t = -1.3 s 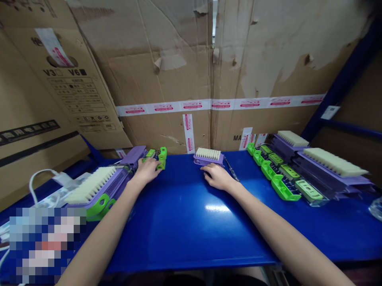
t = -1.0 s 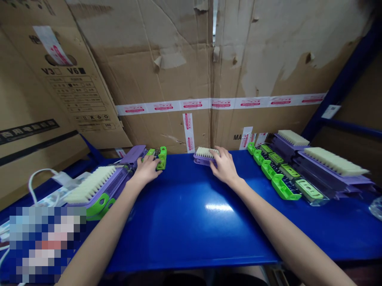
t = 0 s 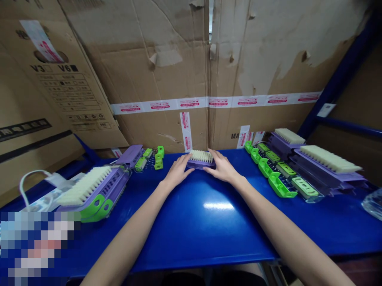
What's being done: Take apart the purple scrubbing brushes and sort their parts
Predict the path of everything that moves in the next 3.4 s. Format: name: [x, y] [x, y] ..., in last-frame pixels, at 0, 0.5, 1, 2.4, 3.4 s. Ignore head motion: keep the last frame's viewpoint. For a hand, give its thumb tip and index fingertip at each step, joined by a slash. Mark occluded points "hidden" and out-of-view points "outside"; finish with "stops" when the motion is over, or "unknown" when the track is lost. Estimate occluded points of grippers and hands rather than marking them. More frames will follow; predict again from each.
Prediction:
left hand: [193, 169]/[193, 155] [199, 174]/[193, 161] [199, 176]/[189, 151] [194, 172]/[192, 160] [196, 177]/[189, 159]
right hand: [206, 166]/[206, 149] [208, 173]/[203, 153] stops

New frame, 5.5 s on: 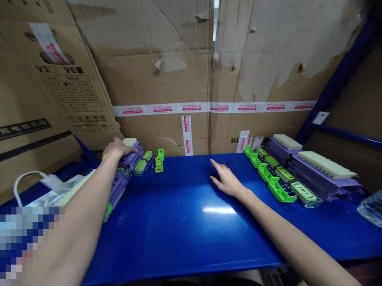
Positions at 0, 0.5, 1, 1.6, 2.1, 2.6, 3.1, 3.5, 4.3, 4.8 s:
right hand: [212, 176]/[210, 159] [212, 177]/[210, 160] [212, 177]/[210, 160] [212, 177]/[210, 161] [211, 178]/[208, 161] [211, 178]/[208, 162] [211, 178]/[208, 162] [215, 171]/[213, 156] [275, 137]/[284, 125] [277, 135]/[285, 123]

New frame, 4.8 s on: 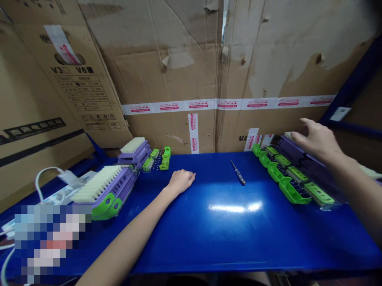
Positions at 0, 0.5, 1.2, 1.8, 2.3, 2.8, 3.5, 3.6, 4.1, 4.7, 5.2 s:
purple scrubbing brush: [103, 186] [103, 186] [103, 186] [110, 180] [122, 154] [200, 161] [205, 168] [205, 168] [197, 169] [193, 167] [193, 165]
green plastic end cap: [103, 204] [103, 204] [103, 204] [102, 205] hidden hidden [189, 160] [188, 160] [183, 160] [181, 159] [180, 159]
clear plastic cover: [128, 168] [128, 168] [128, 168] [129, 167] [144, 136] [213, 157] [221, 166] [221, 166] [218, 170] [222, 168] [223, 167]
small green brush insert: hidden hidden hidden hidden [141, 134] [213, 157] [220, 166] [219, 166] [212, 171] [210, 168] [209, 165]
left hand: [195, 174]/[190, 182] [194, 174]/[190, 182] [192, 172]/[186, 175] [124, 179]/[103, 171] [133, 161]/[112, 138] [195, 170]/[199, 156] [199, 176]/[203, 165] [204, 176]/[206, 162] [202, 176]/[208, 164] [205, 175]/[205, 161] [210, 176]/[206, 159]
right hand: [290, 132]/[299, 120] [231, 159]/[229, 148] [219, 177]/[215, 170] [219, 177]/[215, 170] [220, 177]/[215, 170] [225, 173]/[219, 162] [216, 169]/[223, 151] [215, 170]/[222, 152] [213, 175]/[213, 156] [219, 168]/[222, 156] [221, 169]/[228, 158]

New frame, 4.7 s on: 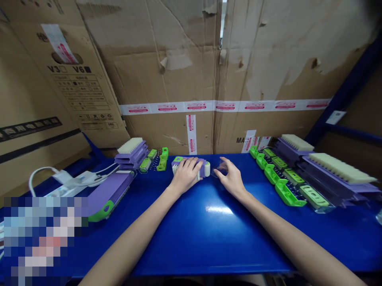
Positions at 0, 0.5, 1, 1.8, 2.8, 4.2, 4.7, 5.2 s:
small green brush insert: [207, 169] [207, 166] [206, 165] [206, 164] [207, 161] [211, 155] [216, 158] [221, 167]
small screwdriver: hidden hidden [234, 168] [223, 167] [219, 170] [238, 168] hidden hidden
left hand: [202, 177]/[202, 162] [207, 177]/[203, 161] [206, 168]/[206, 157] [208, 164]/[208, 160] [208, 162]/[208, 159] [214, 154]/[214, 152] [220, 155]/[219, 155] [198, 166]/[193, 158]
right hand: [216, 169]/[220, 158] [218, 171]/[225, 160] [236, 171]/[235, 167] [225, 165]/[220, 167] [223, 172]/[216, 162] [238, 168]/[238, 161] [223, 165]/[222, 154] [224, 169]/[222, 166]

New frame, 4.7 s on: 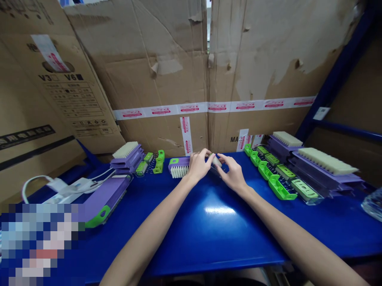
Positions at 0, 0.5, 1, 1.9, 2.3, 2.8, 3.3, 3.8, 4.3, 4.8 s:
purple scrubbing brush: [183, 167] [188, 166] [188, 167] [199, 171] [199, 170] [200, 171] [201, 172] [202, 169] [202, 164] [203, 165]
green plastic end cap: [174, 161] hidden hidden hidden [185, 166] [186, 176] [183, 174] stops
small green brush insert: [211, 158] [216, 167] [217, 166] hidden hidden hidden hidden hidden hidden hidden
left hand: [214, 155]/[213, 155] [193, 166]/[188, 159] [193, 174]/[188, 159] [202, 181]/[198, 165] [190, 167]/[185, 157] [193, 180]/[188, 157] [193, 185]/[194, 163] [188, 177]/[185, 159] [191, 176]/[184, 175] [186, 166]/[186, 160]
right hand: [217, 164]/[216, 154] [219, 168]/[217, 166] [219, 170]/[218, 167] [209, 170]/[210, 160] [209, 171]/[209, 163] [213, 180]/[210, 160] [213, 177]/[206, 161] [210, 177]/[212, 155] [207, 172]/[213, 154] [212, 171]/[217, 153]

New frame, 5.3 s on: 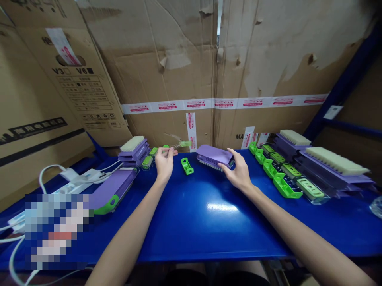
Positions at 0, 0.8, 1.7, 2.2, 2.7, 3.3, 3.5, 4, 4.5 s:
purple scrubbing brush: [214, 157] [204, 155] stops
green plastic end cap: [187, 166] [187, 166] [187, 166] [187, 166] [185, 164] [183, 162] [182, 161] stops
clear plastic cover: hidden hidden [227, 162] [225, 158] [228, 154] [195, 169] [175, 173] [146, 174] [144, 175]
small green brush insert: [184, 145] [201, 130] [222, 160] [226, 154] [228, 152] [195, 166] [175, 170] [146, 172] [145, 169]
left hand: [174, 147]/[170, 150] [188, 152]/[181, 151] [200, 161]/[197, 162] [192, 153]/[189, 164] [205, 172]/[202, 166] [198, 170]/[198, 165] [176, 173]/[176, 170] [150, 175]/[145, 179] [145, 176]/[146, 178]
right hand: [220, 163]/[227, 149] [206, 167]/[214, 149] [221, 163]/[220, 152] [226, 157]/[226, 156] [231, 156]/[229, 154] [217, 168]/[213, 159] [220, 166]/[215, 158] [218, 168]/[213, 162] [213, 175]/[209, 172]

